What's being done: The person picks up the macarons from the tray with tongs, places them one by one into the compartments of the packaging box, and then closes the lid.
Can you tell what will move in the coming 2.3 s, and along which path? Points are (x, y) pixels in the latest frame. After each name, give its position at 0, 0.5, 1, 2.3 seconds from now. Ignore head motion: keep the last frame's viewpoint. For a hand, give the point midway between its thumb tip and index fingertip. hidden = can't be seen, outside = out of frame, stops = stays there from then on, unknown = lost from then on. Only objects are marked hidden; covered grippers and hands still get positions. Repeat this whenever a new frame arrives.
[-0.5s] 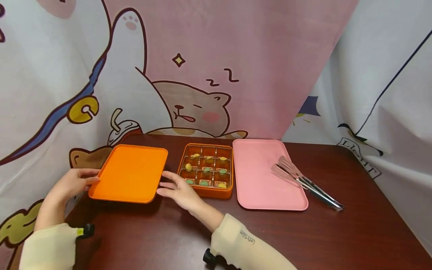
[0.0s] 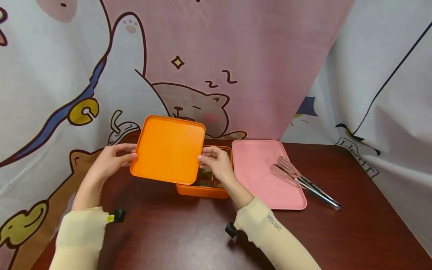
orange square box lid: (168, 150) (202, 142) (205, 159) (205, 166)
left hand: (142, 151) (171, 140) (185, 154) (186, 164)
right hand: (203, 154) (237, 143) (234, 162) (233, 171)

